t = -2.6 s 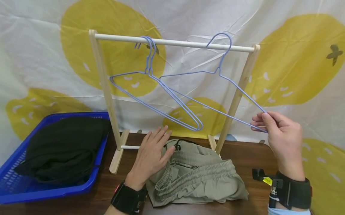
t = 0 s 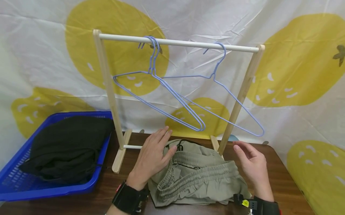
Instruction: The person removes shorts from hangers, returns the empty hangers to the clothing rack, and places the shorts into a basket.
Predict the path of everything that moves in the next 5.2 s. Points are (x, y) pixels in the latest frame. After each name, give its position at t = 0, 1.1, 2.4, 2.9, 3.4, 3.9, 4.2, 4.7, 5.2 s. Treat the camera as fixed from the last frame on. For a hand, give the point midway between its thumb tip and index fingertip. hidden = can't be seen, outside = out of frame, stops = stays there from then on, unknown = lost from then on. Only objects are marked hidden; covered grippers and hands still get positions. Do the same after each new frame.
left hand: (171, 137) (179, 152) (181, 172) (180, 173) (181, 173) (173, 165) (170, 160) (172, 150) (182, 145)
right hand: (227, 141) (222, 142) (209, 147) (206, 147) (206, 147) (205, 147) (205, 147) (206, 147) (211, 145)

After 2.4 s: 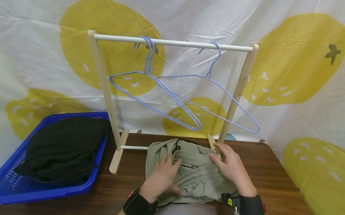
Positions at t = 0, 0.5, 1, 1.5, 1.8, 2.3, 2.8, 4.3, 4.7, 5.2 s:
khaki shorts: (190, 173) (190, 173) (189, 172) (186, 172) (186, 173) (188, 172) (193, 172) (190, 170) (186, 169) (175, 168)
left hand: (179, 172) (178, 173) (178, 172) (171, 165) (167, 159) (169, 150) (179, 145) (198, 167) (188, 164) (171, 162)
right hand: (206, 146) (203, 146) (203, 146) (202, 146) (202, 146) (203, 146) (208, 144) (205, 148) (203, 148) (198, 147)

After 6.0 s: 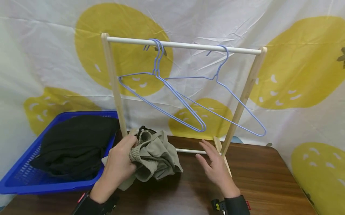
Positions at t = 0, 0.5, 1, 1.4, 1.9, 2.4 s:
khaki shorts: (148, 156) (126, 141) (95, 117) (80, 107) (82, 113) hidden
left hand: (134, 149) (108, 132) (75, 111) (55, 103) (70, 110) unknown

